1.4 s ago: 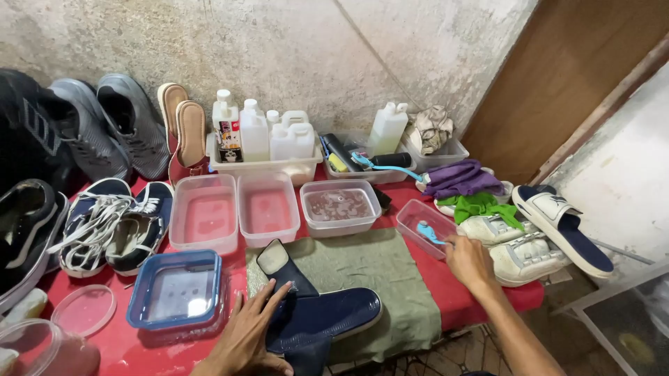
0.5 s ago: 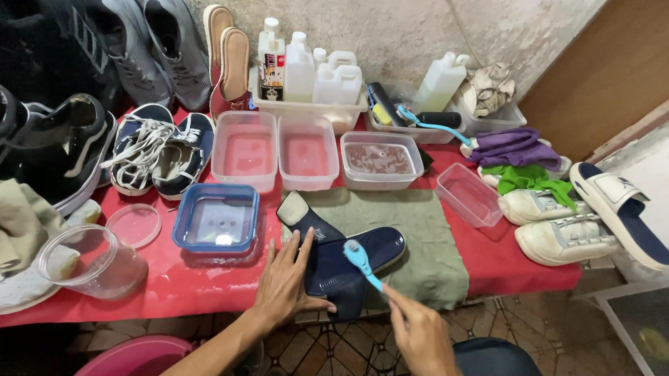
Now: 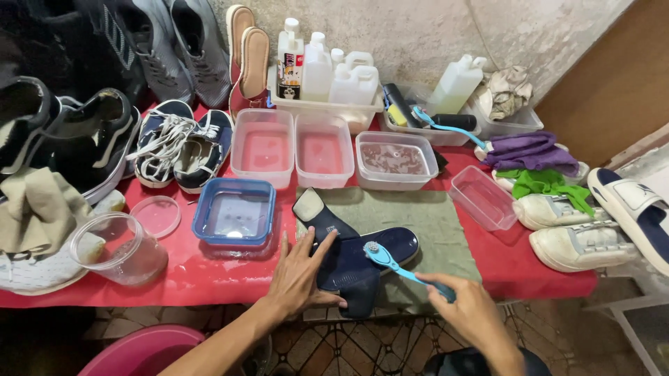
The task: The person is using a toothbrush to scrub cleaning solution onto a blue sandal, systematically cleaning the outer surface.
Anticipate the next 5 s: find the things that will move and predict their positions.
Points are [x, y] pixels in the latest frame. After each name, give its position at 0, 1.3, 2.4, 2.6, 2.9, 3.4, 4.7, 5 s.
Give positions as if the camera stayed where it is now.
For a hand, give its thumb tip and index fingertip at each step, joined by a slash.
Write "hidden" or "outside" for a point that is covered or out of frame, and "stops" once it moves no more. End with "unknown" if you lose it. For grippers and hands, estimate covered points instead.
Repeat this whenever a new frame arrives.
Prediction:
light blue toothbrush: [403, 273] [390, 258] [392, 236] [373, 249] [377, 241] [389, 251] [394, 257] [409, 247]
right hand: [432, 291]/[416, 278] [390, 267]/[388, 247] [402, 252]/[393, 231] [384, 262]/[372, 243] [389, 263]/[376, 237] [400, 269]/[388, 247] [403, 267]/[393, 245] [416, 261]/[411, 239]

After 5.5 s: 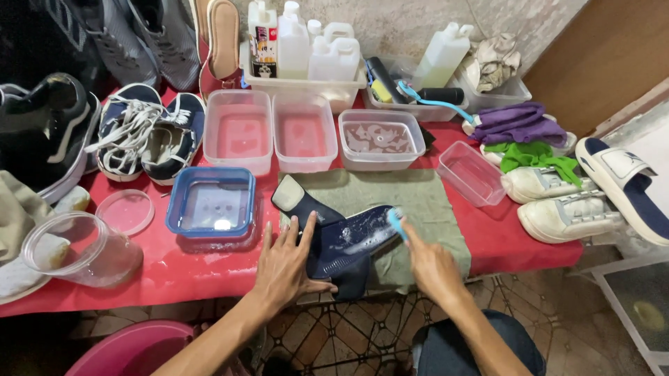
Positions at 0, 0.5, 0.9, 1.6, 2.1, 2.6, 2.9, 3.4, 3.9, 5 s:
light blue toothbrush: [400, 229] [390, 225] [371, 232] [335, 241] [329, 244] [347, 252] [351, 241] [332, 248] [325, 247] [358, 245]
left hand: [330, 294]/[314, 213] [331, 293]/[314, 213] [331, 294]/[314, 214] [339, 291]/[299, 211] [340, 292]/[294, 210] [340, 292]/[297, 211] [341, 290]/[301, 210] [336, 291]/[296, 215] [314, 292]/[295, 237] [360, 284]/[315, 213]
right hand: [408, 245]/[400, 226] [398, 243]/[386, 220] [380, 251]/[365, 225] [362, 259]/[340, 230] [361, 258]/[334, 230] [366, 265]/[351, 236] [366, 254]/[354, 227] [346, 261]/[336, 235] [344, 257]/[330, 235] [375, 260]/[361, 231]

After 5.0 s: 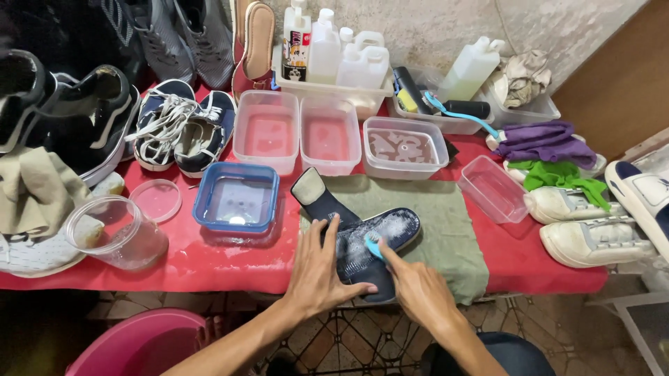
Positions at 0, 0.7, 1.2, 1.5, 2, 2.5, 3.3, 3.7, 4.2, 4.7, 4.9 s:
light blue toothbrush: [376, 251] [410, 229] [413, 237] [417, 234] [416, 224] [403, 224] [413, 221] [386, 245] [387, 249] [400, 233] [407, 221]
left hand: [377, 290]/[337, 215] [362, 297]/[332, 219] [361, 296]/[333, 220] [360, 296]/[333, 219] stops
right hand: [392, 267]/[380, 237] [427, 246]/[417, 219] [423, 253]/[415, 225] [432, 255]/[424, 224] [429, 236]/[421, 213] [415, 243]/[406, 216] [428, 237]/[416, 212] [398, 260]/[387, 233] [403, 266]/[392, 236] [418, 251]/[408, 221] [418, 235]/[414, 213]

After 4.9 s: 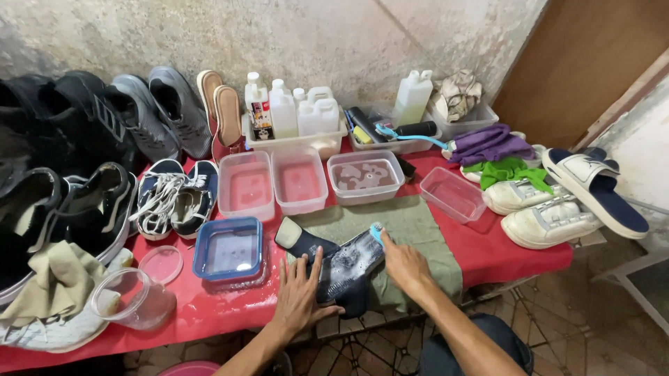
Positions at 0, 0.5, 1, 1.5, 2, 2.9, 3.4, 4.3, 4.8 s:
light blue toothbrush: [379, 239] [372, 237] [364, 245] [363, 247] [371, 249] [350, 265] [341, 270] [388, 252] [379, 258]
right hand: [390, 249]/[384, 230] [378, 251]/[374, 233] [376, 265]/[365, 242] [373, 263]/[362, 245] [379, 263]/[370, 247] [361, 274]/[347, 258] [352, 280]/[338, 263] [401, 263]/[389, 248] [390, 271]/[377, 254]

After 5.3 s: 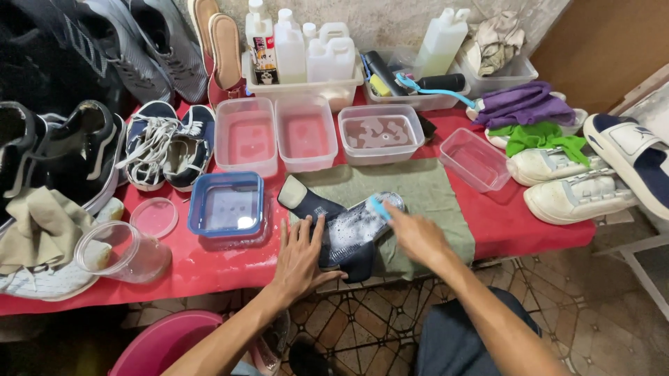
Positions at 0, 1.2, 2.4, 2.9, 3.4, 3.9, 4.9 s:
light blue toothbrush: [384, 213] [327, 249] [390, 205] [396, 212] [400, 214] [394, 218] [395, 207]
right hand: [392, 227]/[379, 208] [356, 266]/[331, 233] [398, 215]/[394, 195] [410, 227]/[401, 202] [412, 228]/[404, 203] [404, 228]/[396, 208] [407, 218]/[398, 199]

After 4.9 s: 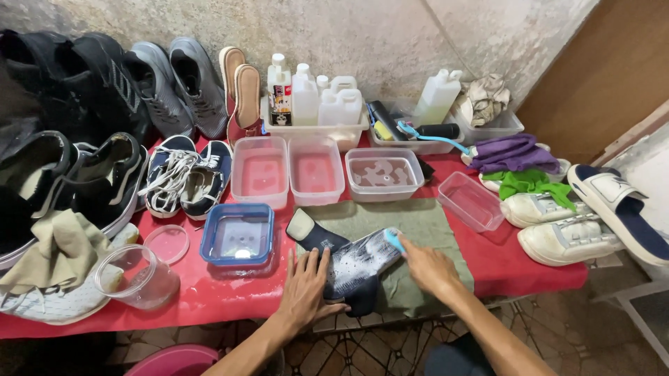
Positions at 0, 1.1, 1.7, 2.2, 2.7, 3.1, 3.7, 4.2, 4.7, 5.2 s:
light blue toothbrush: [398, 243] [371, 252] [326, 284] [350, 287] [378, 269] [390, 255] [384, 264] [405, 256] [393, 210] [339, 214]
navy blue sandal with open strap: [355, 265] [356, 266] [358, 263] [358, 261] [360, 260] [370, 248] [370, 248] [366, 254] [363, 259] [349, 269]
left hand: [351, 310]/[327, 247] [353, 311]/[326, 248] [349, 303]/[310, 245] [354, 305]/[318, 243] [361, 301]/[321, 243] [383, 290]/[339, 234] [351, 261]/[336, 236] [344, 237]/[347, 234] [365, 292]/[359, 285] [380, 280]/[365, 283]
right hand: [410, 254]/[401, 235] [396, 270]/[377, 241] [352, 293]/[329, 271] [362, 297]/[350, 273] [369, 276]/[377, 242] [384, 263]/[386, 233] [389, 279]/[383, 250] [403, 273]/[406, 238] [397, 230]/[383, 192] [373, 221]/[326, 202]

